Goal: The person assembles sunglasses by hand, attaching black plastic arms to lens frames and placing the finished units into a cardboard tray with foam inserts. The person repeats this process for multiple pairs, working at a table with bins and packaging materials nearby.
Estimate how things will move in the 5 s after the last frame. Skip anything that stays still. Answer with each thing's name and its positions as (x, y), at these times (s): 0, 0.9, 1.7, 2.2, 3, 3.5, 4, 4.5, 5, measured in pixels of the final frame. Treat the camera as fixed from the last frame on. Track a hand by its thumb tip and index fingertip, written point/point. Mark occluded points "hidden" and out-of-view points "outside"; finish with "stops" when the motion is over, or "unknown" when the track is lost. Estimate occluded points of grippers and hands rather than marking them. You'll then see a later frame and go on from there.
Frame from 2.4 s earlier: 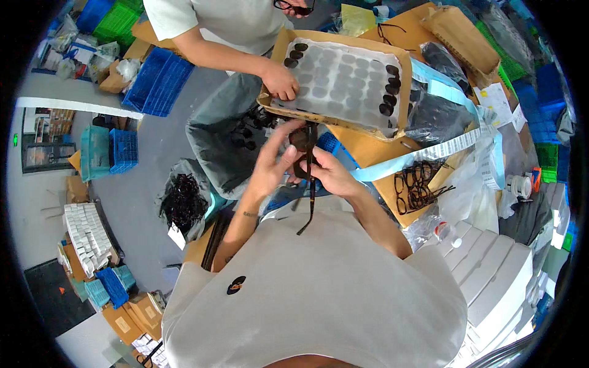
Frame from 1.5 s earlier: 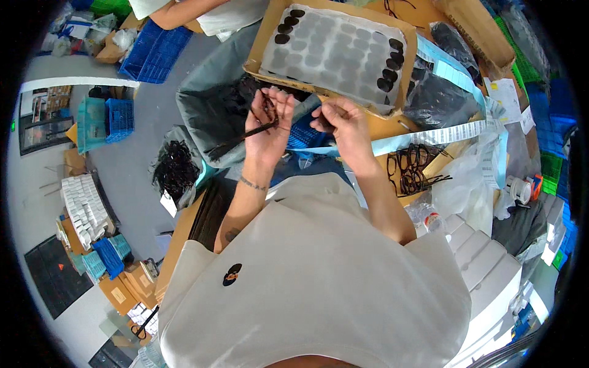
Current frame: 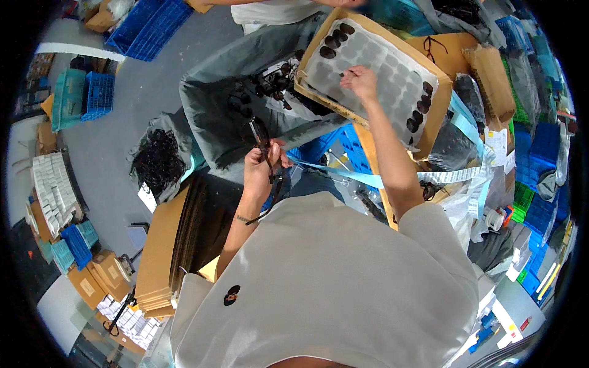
tortoiseshell sunglasses frame: (262, 145) (304, 160) (379, 158) (354, 131) (348, 188) (439, 201) hidden hidden hidden
dark sunglass lens: (344, 75) hidden (327, 68) stops
dark sunglass lens: (257, 130) hidden (369, 170) (386, 155) (405, 136) stops
left hand: (275, 143)/(284, 145) (317, 171)/(308, 157) (389, 165)/(387, 164) (350, 136)/(360, 143) (361, 199)/(355, 184) (380, 175)/(389, 164) (267, 119)/(261, 116) (267, 116)/(260, 105) (248, 110)/(238, 101)
right hand: (345, 70)/(345, 70) (358, 133)/(359, 117) (375, 168)/(372, 156) (392, 156)/(382, 141) (427, 167)/(436, 143) (436, 203)/(438, 203) (426, 214)/(430, 212) (374, 208)/(378, 205) (364, 205)/(366, 200)

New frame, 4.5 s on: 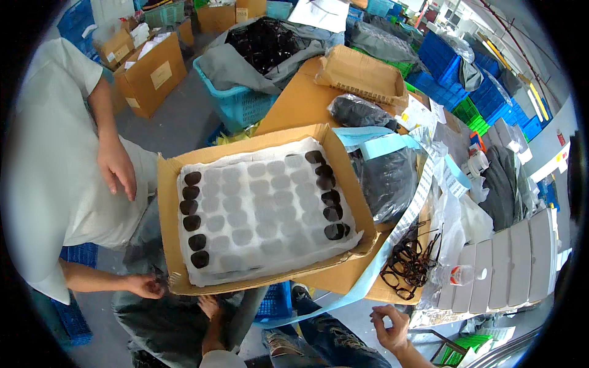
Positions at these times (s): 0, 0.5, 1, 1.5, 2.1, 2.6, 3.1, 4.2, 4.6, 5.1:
tortoiseshell sunglasses frame: hidden hidden (181, 306) (214, 359) (277, 318) (237, 330) (244, 327) (321, 347) (321, 326) (315, 297)
dark sunglass lens: hidden hidden hidden hidden hidden (293, 324) (308, 304) (297, 163) stops
dark sunglass lens: hidden hidden hidden hidden (260, 312) (215, 331) (234, 322) hidden hidden hidden
left hand: (217, 295)/(203, 289) (197, 301)/(183, 296) (178, 306)/(171, 300) (206, 367)/(200, 357) (277, 327)/(285, 314) (236, 337)/(257, 328) (277, 328)/(278, 310) (330, 348)/(317, 346) (290, 322)/(303, 312) (318, 306)/(312, 290)
right hand: (374, 317)/(375, 311) (362, 325)/(359, 320) (338, 339)/(335, 331) (239, 354)/(226, 337) (285, 335)/(280, 326) (295, 336)/(268, 306) (302, 323)/(287, 292) (332, 329)/(313, 324) (348, 317)/(335, 305) (309, 311)/(294, 292)

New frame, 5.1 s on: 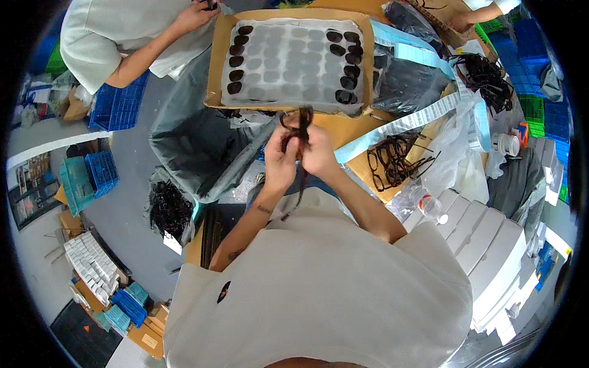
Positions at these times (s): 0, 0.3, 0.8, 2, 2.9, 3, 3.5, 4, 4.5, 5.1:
tortoiseshell sunglasses frame: (298, 127) (258, 109) (225, 146) (375, 169) hidden hidden hidden hidden hidden hidden
dark sunglass lens: hidden (283, 134) (297, 89) (253, 91) stops
tortoiseshell sunglasses frame: hidden hidden hidden hidden hidden hidden (242, 122) (224, 151) (229, 162) (242, 108)
dark sunglass lens: hidden hidden hidden hidden hidden hidden hidden hidden (245, 163) (298, 96)
dark sunglass lens: hidden hidden hidden hidden hidden hidden hidden hidden (210, 157) (223, 97)
left hand: (296, 133)/(298, 120) (258, 108)/(265, 104) (212, 141)/(218, 136) (356, 185)/(364, 164) (264, 116)/(264, 112) (270, 112)/(270, 108) (254, 116)/(252, 116) (214, 144)/(222, 148) (218, 157)/(239, 136) (237, 110)/(254, 107)
right hand: (291, 136)/(286, 119) (283, 128)/(275, 112) (287, 93)/(287, 84) (349, 172)/(374, 151) (371, 181)/(369, 174) (351, 192)/(348, 184) (349, 174)/(348, 168) (293, 166)/(286, 147) (250, 165)/(242, 152) (294, 100)/(290, 88)

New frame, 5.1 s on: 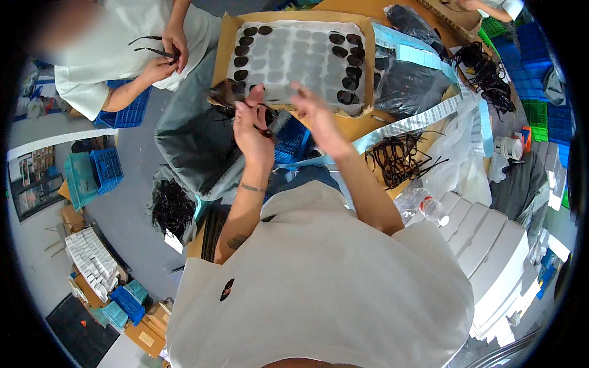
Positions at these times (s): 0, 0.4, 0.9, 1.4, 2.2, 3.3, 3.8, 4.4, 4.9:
tortoiseshell sunglasses frame: (244, 104) (249, 125) (277, 134) (305, 140) (226, 151) (324, 148) (419, 147) hidden hidden
dark sunglass lens: (300, 95) (336, 58) (333, 62) stops
dark sunglass lens: (226, 93) (239, 110) (270, 132) (304, 156) (291, 79) (259, 73) stops
tortoiseshell sunglasses frame: hidden hidden hidden hidden hidden hidden hidden (258, 125) (230, 148)
left hand: (239, 106)/(256, 103) (241, 124)/(257, 128) (283, 140)/(273, 133) (300, 134)/(305, 123) (221, 158)/(219, 159) (310, 167)/(312, 150) (285, 167)/(288, 161) (261, 122)/(257, 123) (215, 144)/(223, 148)
right hand: (295, 98)/(292, 87) (329, 61)/(336, 54) (294, 135)/(280, 112) (296, 135)/(290, 127) (283, 80)/(282, 83) (310, 159)/(328, 139) (420, 137)/(427, 137) (377, 169)/(377, 163) (268, 177)/(265, 170)

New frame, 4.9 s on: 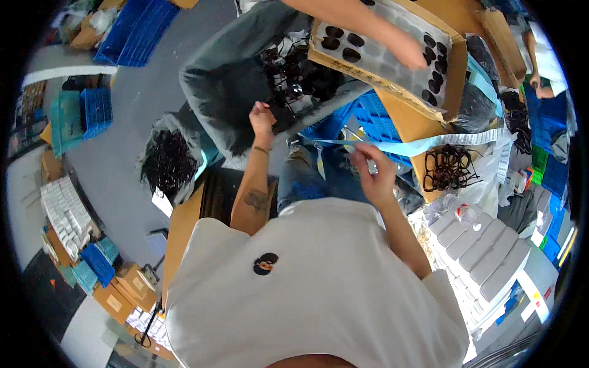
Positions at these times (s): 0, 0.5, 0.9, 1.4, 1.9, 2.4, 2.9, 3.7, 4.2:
tortoiseshell sunglasses frame: (276, 109) (266, 118) (325, 163) (388, 130) (408, 98) (335, 105) (302, 134) (377, 125) (398, 122)
dark sunglass lens: hidden hidden hidden (376, 150) (417, 125) (414, 89) (379, 71) (372, 64) (372, 64)
dark sunglass lens: hidden hidden hidden (389, 109) (397, 73) (332, 93) (299, 116) (361, 127) (399, 135)
left hand: (259, 100)/(267, 106) (251, 115)/(252, 114) (332, 138)/(325, 154) (394, 116)/(385, 91) (404, 84)/(410, 89) (345, 114)/(338, 112) (309, 136)/(307, 154) (384, 129)/(382, 111) (401, 128)/(406, 116)
right hand: (360, 155)/(358, 147) (346, 122)/(338, 122) (338, 139)/(314, 147) (386, 148)/(379, 145) (426, 142)/(420, 112) (422, 92)/(418, 88) (390, 74)/(389, 67) (386, 134)/(380, 124) (397, 128)/(393, 118)

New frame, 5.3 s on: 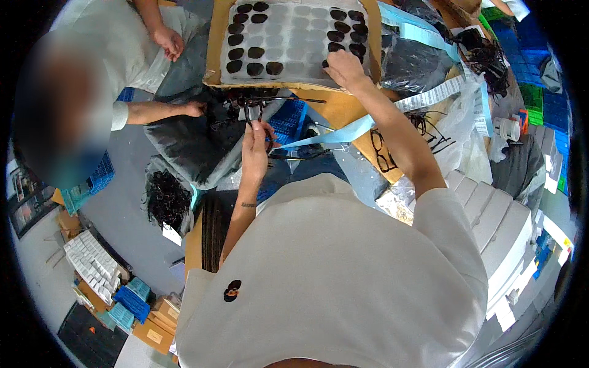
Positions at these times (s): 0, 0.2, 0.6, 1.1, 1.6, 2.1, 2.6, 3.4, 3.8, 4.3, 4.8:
tortoiseshell sunglasses frame: (260, 122) (280, 133) (426, 130) hidden hidden hidden hidden hidden hidden hidden hidden
tortoiseshell sunglasses frame: hidden hidden hidden hidden hidden (204, 117) (244, 129) (259, 113) (213, 133) (211, 159) (249, 126)
dark sunglass lens: hidden hidden hidden hidden hidden hidden (250, 151) (288, 128) (303, 59) (261, 29) (239, 31)
left hand: (265, 122)/(267, 128) (289, 138)/(287, 137) (332, 138)/(336, 121) (231, 123)/(230, 119) (246, 104)/(243, 99) (198, 122)/(206, 129) (227, 188)/(225, 175) (257, 115)/(271, 103) (205, 144)/(214, 135) (206, 158)/(208, 149) (237, 123)/(237, 119)
right hand: (327, 63)/(335, 62) (333, 81)/(336, 66) (416, 135)/(420, 126) (437, 134)/(439, 130) (345, 175)/(343, 168) (302, 147)/(300, 141) (246, 141)/(240, 139) (293, 123)/(288, 113) (299, 67)/(296, 64) (264, 28)/(267, 24) (263, 127)/(257, 116)

